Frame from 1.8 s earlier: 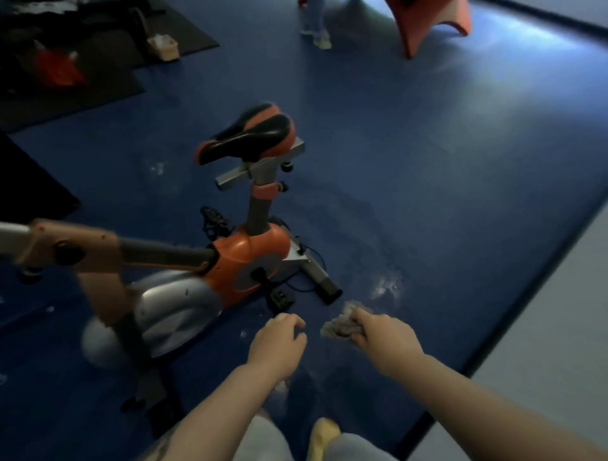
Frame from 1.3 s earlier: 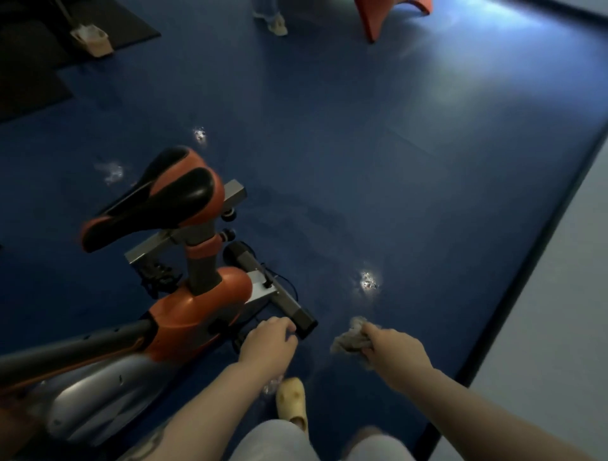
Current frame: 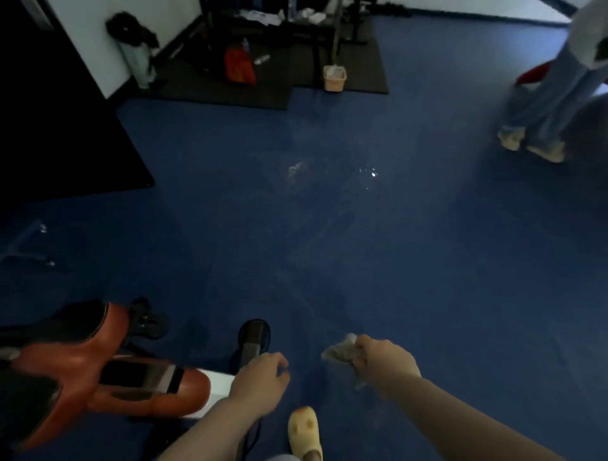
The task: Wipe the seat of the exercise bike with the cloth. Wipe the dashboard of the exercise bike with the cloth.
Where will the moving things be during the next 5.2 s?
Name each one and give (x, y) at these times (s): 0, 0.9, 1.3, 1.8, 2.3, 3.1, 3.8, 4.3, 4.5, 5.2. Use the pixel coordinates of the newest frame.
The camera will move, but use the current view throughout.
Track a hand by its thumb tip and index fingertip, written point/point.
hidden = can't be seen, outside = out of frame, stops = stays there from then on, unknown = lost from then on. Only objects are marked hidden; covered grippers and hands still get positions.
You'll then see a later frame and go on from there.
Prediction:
gray cloth: (341, 353) (277, 183) (210, 170) (119, 151) outside outside outside outside outside outside
left hand: (286, 369)/(288, 364) (251, 220)/(249, 222) (194, 205)/(197, 207) (119, 192)/(123, 195) (21, 178)/(20, 184) outside outside outside outside outside
right hand: (355, 360)/(355, 346) (284, 174)/(273, 175) (218, 164)/(210, 164) (121, 142)/(118, 146) outside outside outside outside outside outside

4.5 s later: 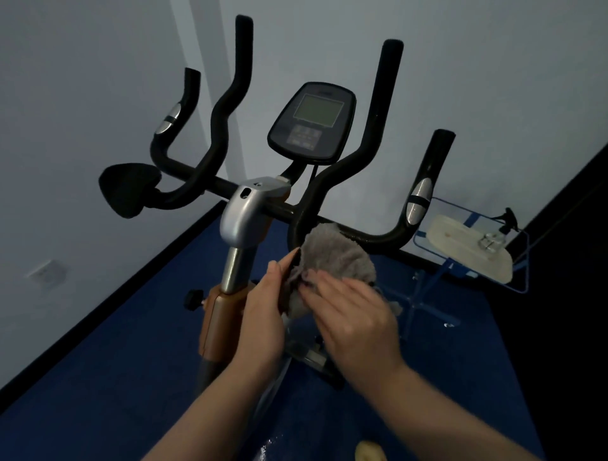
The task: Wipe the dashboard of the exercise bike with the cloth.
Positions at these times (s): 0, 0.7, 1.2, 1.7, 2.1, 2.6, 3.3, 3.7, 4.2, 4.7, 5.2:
gray cloth: (333, 259) (317, 252) (334, 269) (333, 260) (348, 289) (378, 231) (316, 222) (323, 228) (405, 193) (406, 193) (425, 145)
left hand: (280, 261)/(310, 250) (277, 240)/(303, 236) (310, 250)/(317, 236) (294, 256)/(315, 250) (289, 252)/(309, 254) (304, 235)/(311, 222) (299, 233)/(307, 232) (303, 231)/(311, 226) (375, 191)/(387, 184) (401, 203)/(387, 228) (423, 201)/(393, 231)
right hand: (318, 295)/(306, 280) (319, 243)/(316, 234) (341, 252)/(344, 233) (334, 265)/(354, 234) (340, 229)/(337, 235) (369, 190)/(376, 185) (320, 233)/(322, 222) (324, 225)/(333, 228) (419, 184)/(411, 187) (411, 177)/(410, 179) (455, 121)/(435, 135)

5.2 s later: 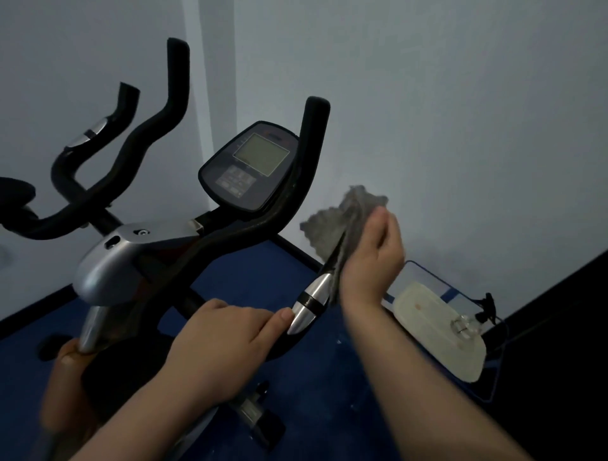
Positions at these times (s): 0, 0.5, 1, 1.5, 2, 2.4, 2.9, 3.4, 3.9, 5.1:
gray cloth: (340, 228) (344, 242) (345, 251) (253, 349) (205, 329) (186, 303) (176, 321) (122, 310) (205, 270) (244, 209)
left hand: (282, 318)/(274, 330) (282, 312)/(273, 341) (263, 279)/(267, 316) (126, 324)/(146, 321) (117, 323)/(139, 321) (116, 323)/(133, 318) (81, 333)/(98, 344) (85, 334)/(111, 347) (92, 332)/(112, 347) (178, 259)/(187, 250)
right hand: (379, 209)/(356, 219) (380, 230)/(347, 234) (381, 239)/(353, 238) (244, 348)/(268, 329) (196, 311)/(178, 289) (178, 302)/(191, 294) (134, 332)/(119, 321) (139, 319)/(128, 316) (189, 253)/(175, 244) (218, 239)/(209, 234)

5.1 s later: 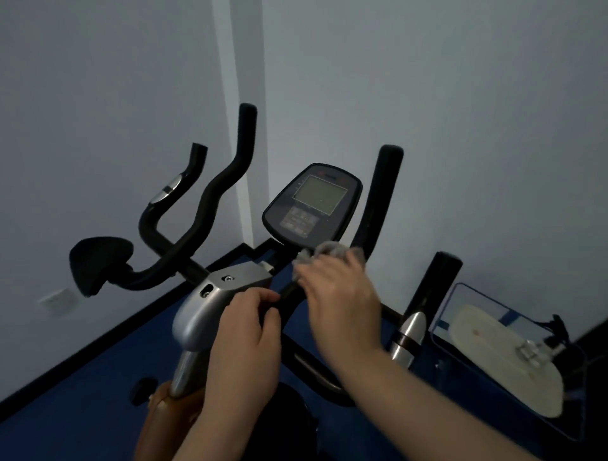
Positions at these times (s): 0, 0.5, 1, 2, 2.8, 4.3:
gray cloth: (328, 253) (338, 279) (390, 155) (389, 135) (342, 245) (268, 306)
left hand: (275, 306)/(284, 296) (280, 299)/(291, 292) (329, 247)/(329, 269) (327, 247)/(327, 271) (324, 253)/(320, 270) (222, 366)/(240, 344)
right hand: (307, 283)/(297, 278) (341, 252)/(332, 239) (414, 149)/(391, 150) (391, 143)/(385, 136) (332, 234)/(355, 230) (287, 312)/(269, 296)

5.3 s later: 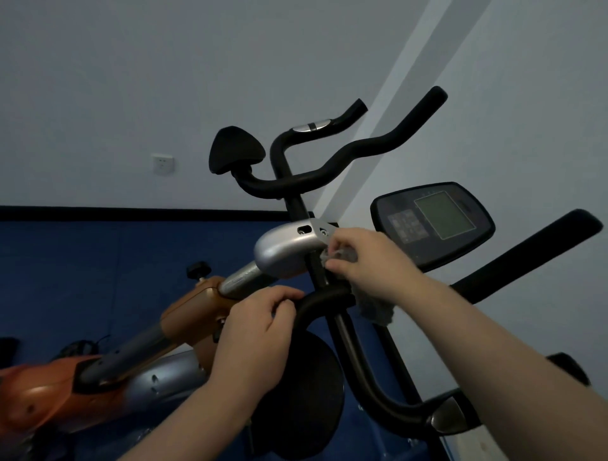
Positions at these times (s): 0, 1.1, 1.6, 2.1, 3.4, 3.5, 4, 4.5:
gray cloth: (366, 295) (320, 250) (276, 215) (303, 235) (439, 222) (440, 219) (426, 243) (416, 243)
left hand: (288, 298)/(312, 299) (270, 244)/(275, 222) (247, 257)/(257, 227) (259, 211)/(267, 193) (352, 218)/(352, 230) (354, 218)/(354, 229) (348, 220)/(346, 230) (350, 218)/(349, 228)
right hand: (321, 264)/(328, 260) (317, 219)/(320, 212) (261, 255)/(252, 228) (305, 246)/(322, 222) (428, 222)/(467, 205) (435, 194)/(473, 185) (444, 204)/(491, 201) (422, 224)/(466, 211)

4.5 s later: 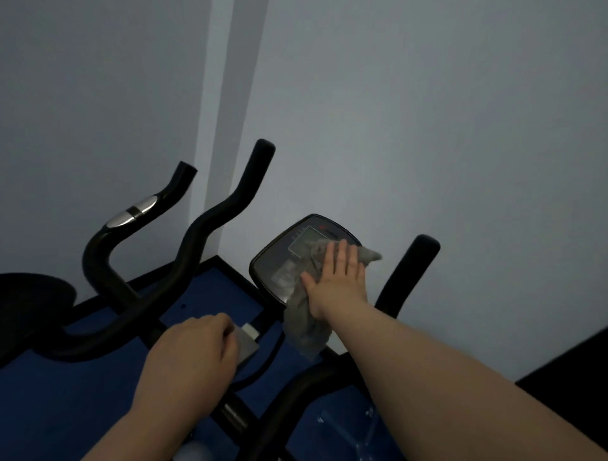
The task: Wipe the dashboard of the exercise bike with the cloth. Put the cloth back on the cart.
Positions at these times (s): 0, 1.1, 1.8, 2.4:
gray cloth: (309, 290) (273, 267) outside outside
left hand: (235, 320)/(239, 328) (227, 325)/(230, 335) (398, 373)/(403, 361) outside
right hand: (305, 269)/(335, 240) (273, 264)/(267, 235) (484, 436)/(468, 391) outside

